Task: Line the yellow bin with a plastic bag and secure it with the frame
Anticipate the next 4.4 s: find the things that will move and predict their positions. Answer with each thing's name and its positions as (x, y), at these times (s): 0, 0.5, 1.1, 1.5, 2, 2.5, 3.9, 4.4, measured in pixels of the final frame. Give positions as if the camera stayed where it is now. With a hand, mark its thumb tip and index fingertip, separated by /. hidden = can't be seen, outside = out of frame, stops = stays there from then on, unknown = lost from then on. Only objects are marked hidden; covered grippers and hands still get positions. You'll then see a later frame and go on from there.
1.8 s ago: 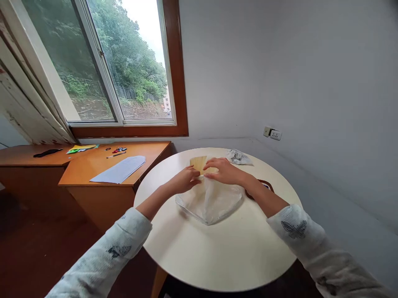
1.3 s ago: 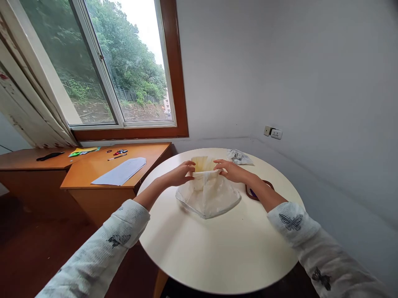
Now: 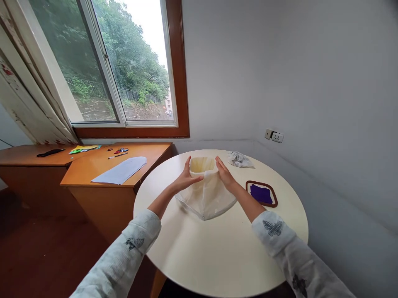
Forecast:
yellow plastic bin: (203, 178) (202, 177) (204, 177) (197, 171) (197, 171) (197, 171) (201, 178) (203, 178)
translucent white plastic bag: (206, 195) (206, 193) (210, 192) (191, 187) (191, 187) (191, 187) (206, 193) (207, 192)
brown bin frame: (261, 194) (261, 194) (270, 193) (246, 167) (235, 170) (216, 184) (220, 142) (226, 143)
purple cloth: (261, 195) (261, 195) (256, 191) (243, 178) (228, 192) (222, 158) (231, 164) (236, 164)
left hand: (204, 176)/(191, 155) (202, 184)/(184, 161) (200, 181)/(200, 167) (222, 183)/(225, 178) (219, 169)/(225, 169) (211, 161)/(206, 171) (199, 164)/(199, 158) (197, 179)/(203, 178)
right hand: (218, 162)/(217, 155) (221, 171)/(218, 167) (254, 195)/(254, 194) (246, 175)/(244, 175) (225, 191)/(221, 187) (228, 157)/(220, 151) (233, 153)/(231, 152) (238, 154)/(237, 154)

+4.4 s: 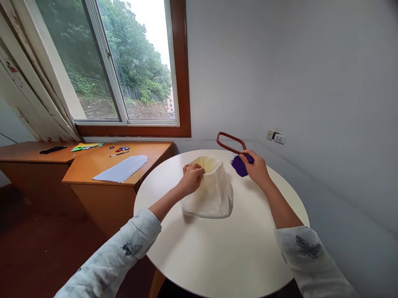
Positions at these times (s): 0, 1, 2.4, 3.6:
brown bin frame: (231, 143) (213, 163) stops
purple cloth: (241, 165) (225, 183) (230, 183) (233, 171)
left hand: (199, 180)/(205, 179) (202, 165)/(203, 160) (199, 164)/(202, 167) (205, 164)/(203, 160)
right hand: (241, 155)/(240, 155) (219, 173)/(217, 172) (224, 165)/(226, 161) (225, 159)/(224, 158)

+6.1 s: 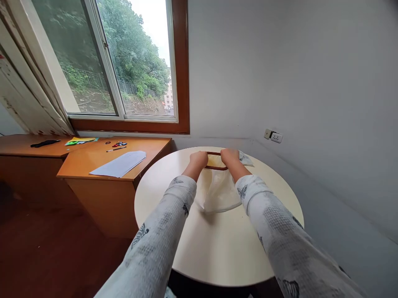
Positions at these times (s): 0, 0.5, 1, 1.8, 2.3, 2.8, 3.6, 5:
yellow plastic bin: (215, 174) (215, 174) (217, 173) (250, 164) stops
translucent white plastic bag: (218, 190) (217, 189) (218, 188) (253, 171) stops
brown bin frame: (216, 161) (216, 160) (217, 159) (252, 150) stops
purple cloth: hidden hidden hidden (286, 188) (273, 202) (269, 198) (280, 200) (280, 200)
right hand: (220, 159)/(222, 156) (226, 156)/(223, 156) (224, 154)/(224, 153) (277, 173)/(274, 176) (265, 191)/(262, 188) (264, 187)/(259, 184) (225, 191)/(224, 181) (218, 194)/(218, 185)

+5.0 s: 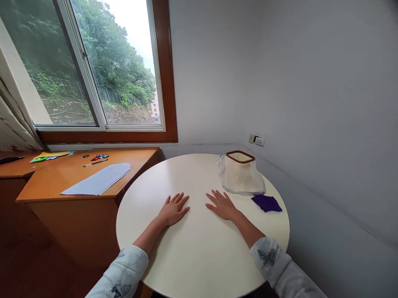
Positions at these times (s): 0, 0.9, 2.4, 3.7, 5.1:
yellow plastic bin: (239, 171) (239, 171) (198, 179) (189, 182) (182, 183)
translucent white plastic bag: (241, 177) (241, 177) (200, 187) (188, 193) (191, 190)
brown bin frame: (240, 156) (240, 156) (200, 163) (191, 172) (242, 180)
right hand: (208, 203)/(208, 194) (208, 203)/(208, 194) (206, 175)/(203, 172) (200, 187)/(200, 187) (237, 186)/(237, 187)

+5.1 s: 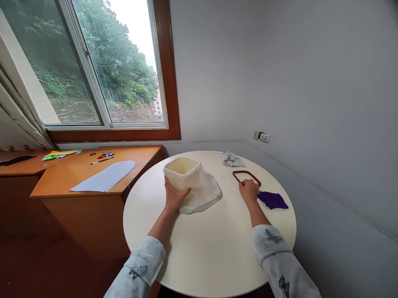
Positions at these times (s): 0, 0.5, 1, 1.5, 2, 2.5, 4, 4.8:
yellow plastic bin: (185, 180) (192, 181) (190, 182) (190, 182) (190, 182) (190, 182) (193, 179) (192, 178)
translucent white plastic bag: (195, 187) (200, 192) (197, 192) (194, 180) (191, 158) (190, 157) (263, 148) (250, 167)
left hand: (190, 188)/(167, 172) (185, 184)/(178, 172) unknown
right hand: (241, 183)/(241, 184) (224, 183)/(224, 179) (222, 190)/(219, 180) (219, 171)/(222, 162) (231, 156)/(230, 144) (224, 144)/(218, 133) (274, 129)/(275, 129) (240, 176)/(234, 172)

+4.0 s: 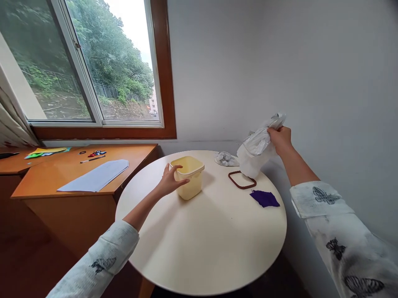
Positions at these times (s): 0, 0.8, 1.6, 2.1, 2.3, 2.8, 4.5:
yellow plastic bin: (188, 178) (188, 177) (187, 178) (188, 178) (188, 178) hidden (194, 161)
translucent white plastic bag: (257, 149) (245, 167) (239, 172) (239, 172) (239, 172) (235, 172) (209, 191)
left hand: (190, 180)/(184, 168) (191, 189)/(167, 171) (188, 187)/(168, 171) stops
right hand: (268, 130)/(269, 130) (235, 176)/(229, 172) (220, 186)/(218, 187) (216, 187)/(215, 189) (214, 187)/(213, 189) (234, 170)/(243, 155) (216, 169)/(213, 148)

